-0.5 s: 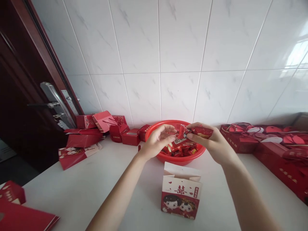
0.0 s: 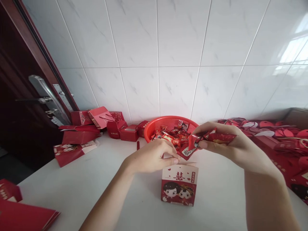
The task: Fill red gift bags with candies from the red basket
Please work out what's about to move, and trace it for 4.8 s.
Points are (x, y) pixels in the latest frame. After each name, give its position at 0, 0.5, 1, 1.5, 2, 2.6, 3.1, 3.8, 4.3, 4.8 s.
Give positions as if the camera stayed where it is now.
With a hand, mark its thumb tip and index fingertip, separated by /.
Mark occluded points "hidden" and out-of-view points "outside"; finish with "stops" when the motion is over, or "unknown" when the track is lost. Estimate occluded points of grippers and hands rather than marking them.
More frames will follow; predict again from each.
cartoon couple gift bag: (179, 184) (185, 183) (187, 182) (186, 181) (187, 181) (187, 183) (187, 183) (186, 165) (188, 159) (188, 155)
bunch of red wrapped candies: (205, 141) (202, 146) (195, 151) (193, 151) (195, 148) (182, 162) hidden hidden hidden hidden
left hand: (179, 161)/(175, 169) (181, 175)/(182, 166) (177, 180)/(186, 164) (177, 178)/(189, 160) (177, 175)/(191, 158) (176, 174)/(187, 163) (177, 171)/(192, 161) (177, 152)/(186, 147) (176, 139)/(175, 117) (177, 137)/(175, 124)
right hand: (197, 140)/(194, 137) (197, 148)/(190, 145) (192, 156)/(183, 156) (188, 153)/(182, 154) (184, 149)/(186, 157) (184, 163)/(181, 165) (190, 162)/(184, 170) (195, 151)/(188, 136) (196, 143)/(198, 144) (196, 137)/(206, 140)

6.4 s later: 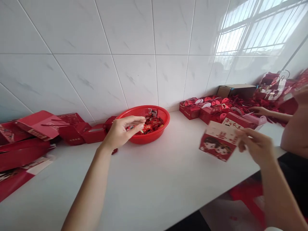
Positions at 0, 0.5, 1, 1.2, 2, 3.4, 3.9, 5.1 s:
cartoon couple gift bag: (219, 141) (257, 144) (256, 142) (256, 142) (268, 152) stops
plain red gift bag with window: outside outside outside outside outside hidden outside (161, 165)
left hand: (146, 126)/(146, 120) (146, 129)/(144, 128) (144, 130)/(144, 129) (143, 130)/(145, 129) (143, 130)/(145, 129) outside outside/(63, 217) (150, 174)/(149, 153)
right hand: (235, 131)/(236, 135) (272, 134)/(279, 143) (269, 132)/(277, 140) (269, 130)/(277, 140) (239, 126)/(238, 124) (156, 171)/(155, 178) (156, 171)/(155, 178) (168, 147)/(165, 141)

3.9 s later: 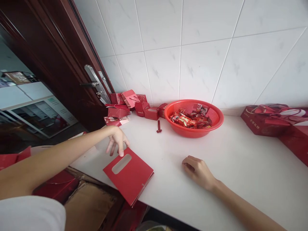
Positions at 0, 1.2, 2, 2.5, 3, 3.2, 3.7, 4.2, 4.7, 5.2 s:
plain red gift bag with window: (129, 175) (195, 161) (207, 159) (206, 161) (207, 160) (207, 160) (205, 159) stops
left hand: (121, 158)/(128, 152) (182, 163)/(186, 145) (211, 133)/(207, 136) (208, 134)/(204, 137) unknown
right hand: (187, 165)/(184, 169) (211, 149)/(209, 142) (220, 143)/(218, 144) (223, 143)/(217, 139) (224, 143)/(218, 145) (224, 143)/(218, 143) (224, 146)/(217, 145) (215, 152)/(213, 145) stops

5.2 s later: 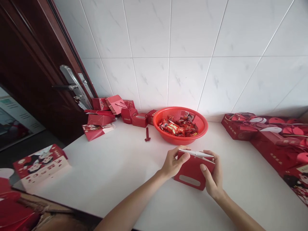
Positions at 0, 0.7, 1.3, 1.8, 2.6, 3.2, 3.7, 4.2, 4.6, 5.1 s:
plain red gift bag with window: (193, 170) (193, 166) (188, 162) stops
bunch of red and silver wrapped candies: hidden hidden hidden hidden hidden hidden hidden hidden (190, 135) (193, 123)
left hand: (189, 153)/(191, 150) (189, 164)/(188, 152) (178, 159)/(184, 147) (166, 127)/(168, 128) (180, 146)/(185, 137) (179, 135)/(179, 137) (174, 119)/(178, 118) (183, 147)/(185, 141) (186, 140)/(188, 137) (187, 123)/(189, 118)
right hand: (202, 162)/(203, 152) (209, 164)/(208, 145) (206, 151)/(203, 146) (186, 139)/(187, 140) (191, 144)/(190, 140) (193, 140)/(191, 139) (189, 135)/(190, 136) (191, 146)/(187, 134) (196, 136)/(190, 131) (196, 126)/(193, 120)

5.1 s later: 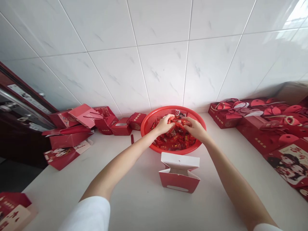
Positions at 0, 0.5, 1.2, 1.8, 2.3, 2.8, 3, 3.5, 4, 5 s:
bunch of red and silver wrapped candies: (181, 123) (180, 123) (183, 122) (184, 122) (184, 119) (192, 119) stops
left hand: (174, 123)/(176, 117) (174, 128)/(180, 117) (182, 128)/(183, 119) (180, 123)/(181, 116) (180, 126)/(180, 115) (173, 133)/(179, 130) (167, 124)/(173, 123) (167, 133)/(176, 129) (171, 135)/(172, 133) (162, 117)/(166, 116)
right hand: (184, 126)/(180, 119) (180, 128)/(178, 122) (182, 121)/(184, 121) (186, 117)/(186, 119) (183, 119)/(183, 119) (190, 114)/(191, 115) (190, 115)/(192, 114) (191, 114)/(193, 114) (192, 114)/(193, 114) (190, 114)/(190, 113)

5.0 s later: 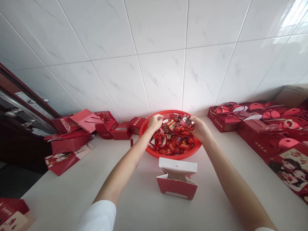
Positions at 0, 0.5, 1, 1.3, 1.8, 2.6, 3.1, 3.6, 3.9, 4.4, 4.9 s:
bunch of red and silver wrapped candies: (189, 122) (189, 123) (189, 123) (189, 123) (186, 122) (186, 123) (190, 126) (182, 167) (182, 164) (184, 162) (187, 157)
red and yellow wrapped candies: hidden hidden hidden hidden hidden (169, 129) (159, 133) (160, 147) (156, 152) (159, 152) (160, 152)
left hand: (162, 121)/(165, 120) (162, 134)/(168, 132) (166, 126)/(162, 130) (168, 135)/(166, 132) (166, 121)/(166, 116) (173, 133)/(174, 124) (159, 134)/(161, 119) (164, 153)/(166, 138) (168, 156)/(167, 146) (166, 157)/(169, 150) (170, 154)/(171, 148)
right hand: (188, 118)/(189, 117) (188, 119)/(189, 118) (188, 119)/(188, 118) (187, 119)/(188, 118) (185, 120)/(186, 119) (185, 119)/(186, 119) (194, 126)/(191, 118) (183, 175)/(173, 165) (181, 168)/(169, 165) (179, 164)/(175, 167) (181, 161)/(173, 158)

